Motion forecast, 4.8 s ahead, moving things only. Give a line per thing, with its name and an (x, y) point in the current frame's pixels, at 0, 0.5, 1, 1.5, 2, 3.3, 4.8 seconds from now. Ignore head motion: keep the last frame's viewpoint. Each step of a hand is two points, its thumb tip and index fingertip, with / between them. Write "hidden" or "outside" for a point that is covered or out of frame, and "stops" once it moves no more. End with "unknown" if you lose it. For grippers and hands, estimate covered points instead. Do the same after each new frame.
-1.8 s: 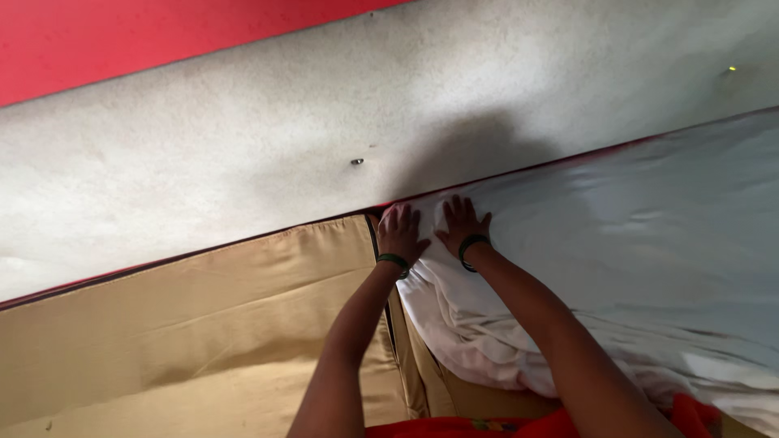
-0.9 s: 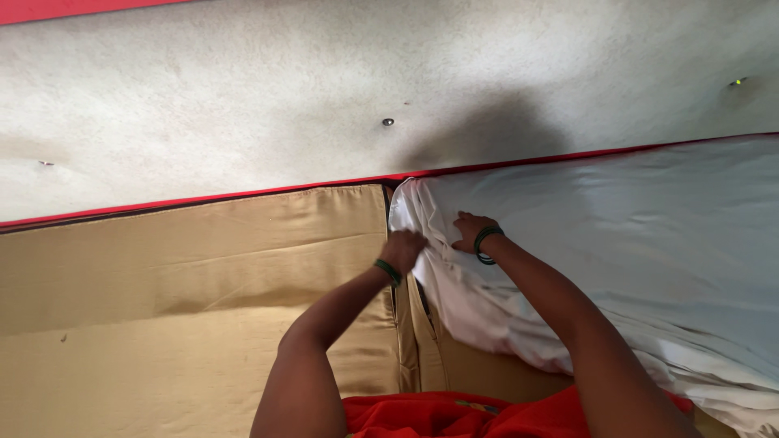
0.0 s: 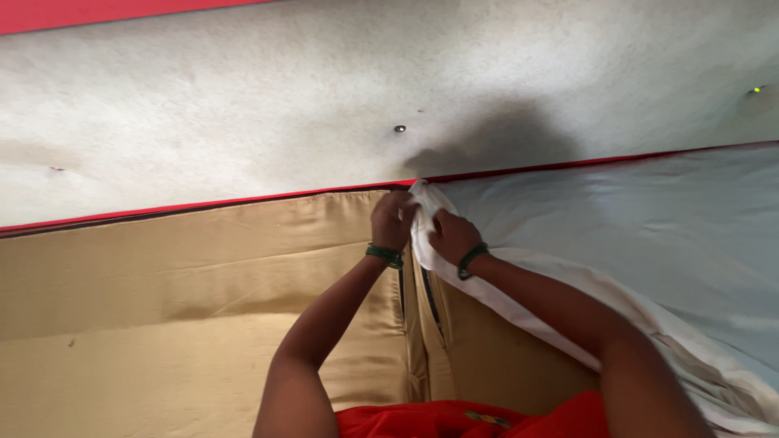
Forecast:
white bed sheet: (584, 268) (579, 263) (572, 302) (537, 290) (532, 261) (523, 264) (508, 258)
left hand: (414, 205)/(408, 202) (405, 205)/(399, 201) (459, 243)/(455, 224) (401, 254)/(404, 236) (407, 244)/(411, 244) (353, 220)/(352, 209) (354, 215)/(357, 215)
right hand: (431, 233)/(440, 227) (466, 256)/(474, 253) (439, 166)/(442, 171) (425, 208)/(423, 213) (416, 244)/(408, 218) (397, 266)/(400, 222) (387, 272)/(390, 233)

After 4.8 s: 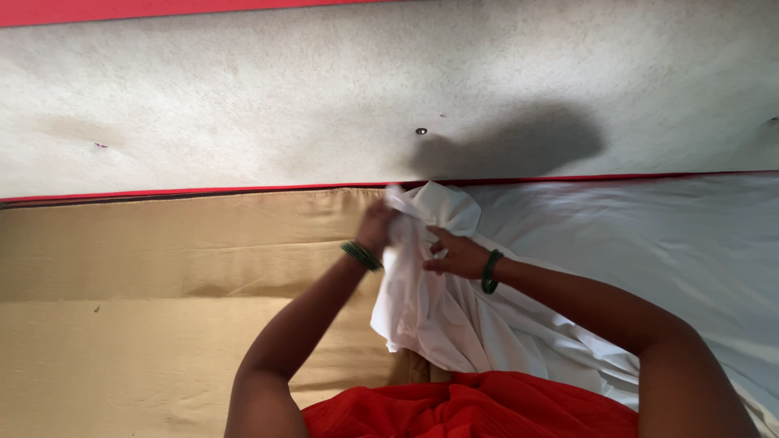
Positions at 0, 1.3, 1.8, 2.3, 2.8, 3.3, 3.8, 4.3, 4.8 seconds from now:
white bed sheet: (554, 262) (518, 295) (523, 276) (526, 281) (516, 278) (520, 275) (529, 273) (514, 273) (522, 273)
left hand: (398, 208)/(400, 208) (336, 226)/(299, 207) (408, 246)/(407, 225) (279, 217)/(268, 217) (347, 224)/(339, 222) (407, 242)/(409, 239) (340, 216)/(334, 206) (402, 218)/(396, 209) (399, 210)/(399, 202)
right hand: (427, 266)/(432, 228) (456, 264)/(466, 241) (464, 297)/(463, 279) (463, 318)/(460, 307) (443, 322)/(436, 307) (440, 286)/(440, 281) (467, 292)/(459, 272) (444, 294)/(436, 274) (453, 295)/(441, 275)

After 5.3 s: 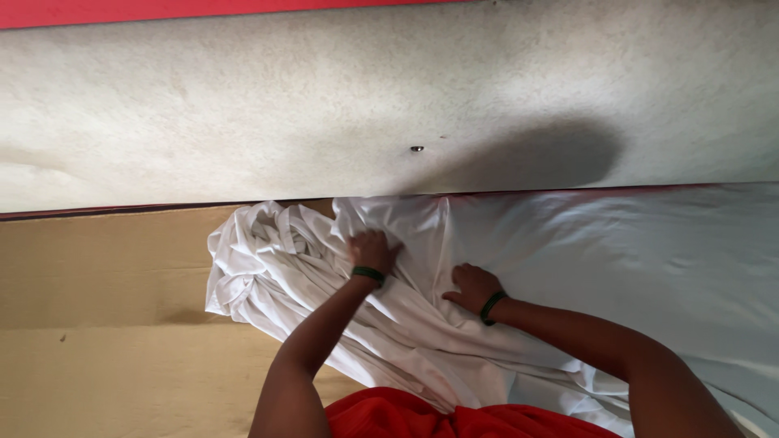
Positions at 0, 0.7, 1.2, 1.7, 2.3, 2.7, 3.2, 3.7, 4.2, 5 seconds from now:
white bed sheet: (511, 286) (518, 289) (528, 291) (513, 289) (512, 294) (514, 291) (521, 294) (501, 310) (497, 304) (508, 305)
left hand: (398, 245)/(380, 239) (366, 225)/(366, 222) (428, 243)/(423, 215) (422, 259)/(417, 200) (431, 250)/(429, 200) (450, 238)/(436, 193) (453, 210)/(428, 187) (426, 260)/(409, 204) (413, 258)/(394, 204) (492, 238)/(476, 207)
right hand: (446, 296)/(459, 286) (446, 335)/(452, 332) (435, 324)/(432, 319) (458, 242)/(454, 202) (447, 248)/(443, 211) (439, 230)/(445, 208) (476, 244)/(465, 209) (494, 244)/(510, 211) (483, 221)/(496, 198) (490, 223)/(500, 211)

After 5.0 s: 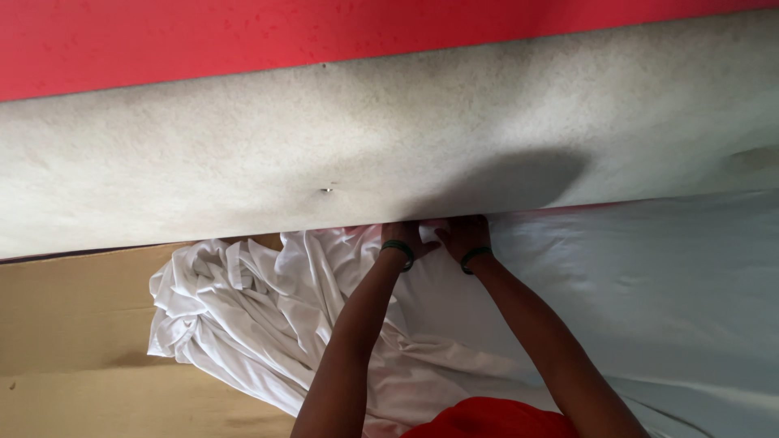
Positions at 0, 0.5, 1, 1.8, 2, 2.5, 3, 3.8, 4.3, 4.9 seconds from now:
left hand: (438, 248)/(423, 216) (443, 247)/(421, 208) (443, 254)/(421, 219) (419, 290)/(413, 266) (407, 286)/(408, 278) (402, 293)/(404, 290) (392, 295)/(385, 295) (362, 295)/(364, 278) (365, 298)/(363, 289) (410, 221)/(400, 203)
right hand: (438, 232)/(450, 219) (437, 231)/(450, 214) (438, 244)/(449, 220) (451, 274)/(457, 246) (453, 289)/(457, 271) (452, 308)/(457, 294) (460, 297)/(461, 299) (465, 295)/(467, 295) (466, 301)/(469, 299) (459, 267)/(463, 262)

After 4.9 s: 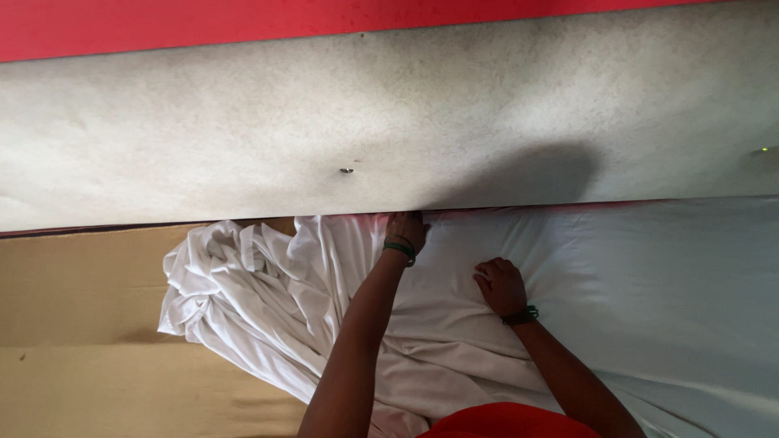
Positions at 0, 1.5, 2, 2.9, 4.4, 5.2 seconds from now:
white bed sheet: (463, 310) (458, 311) (451, 310) (458, 309) (478, 302) (477, 306)
left hand: (429, 227)/(420, 208) (452, 240)/(428, 206) (428, 249)/(415, 218) (416, 273)/(403, 252) (453, 341)/(451, 336) (454, 340)/(450, 337)
right hand: (476, 275)/(480, 270) (467, 224)/(485, 207) (465, 225)/(488, 203) (469, 297)/(472, 279) (507, 271)/(516, 251) (454, 317)/(452, 282)

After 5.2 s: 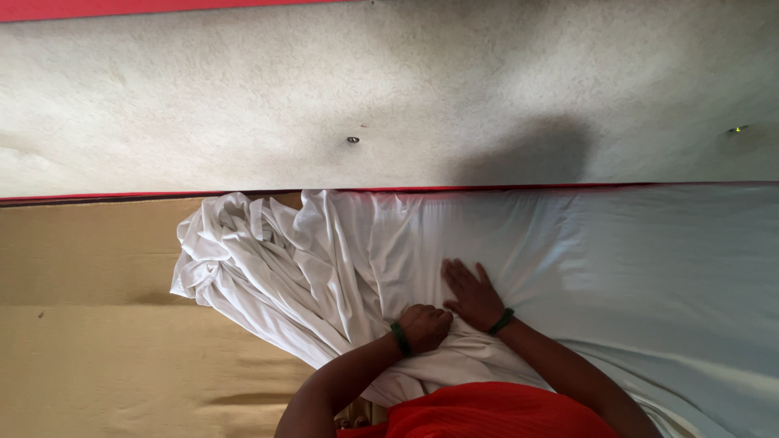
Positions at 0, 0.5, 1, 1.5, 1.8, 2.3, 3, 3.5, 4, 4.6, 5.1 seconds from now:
white bed sheet: (469, 292) (463, 286) (463, 286) (459, 283) (457, 284) (455, 288) (451, 292) (448, 291) (444, 285) stops
left hand: (446, 325)/(442, 322) (424, 255)/(425, 252) (382, 207)/(374, 206) (404, 207)/(398, 188) (415, 206)/(408, 187) (376, 202)/(377, 182) (360, 203)/(360, 198) (363, 205)/(358, 200) (361, 201)/(359, 196) (366, 204)/(365, 195) (448, 213)/(445, 201)
right hand: (446, 303)/(445, 268) (446, 292)/(443, 262) (441, 301)/(435, 269) (439, 300)/(433, 269) (439, 301)/(433, 270) (439, 299)/(437, 268) (433, 300)/(431, 269) (460, 242)/(467, 219) (450, 211)/(458, 186) (439, 207)/(458, 181) (446, 210)/(458, 185)

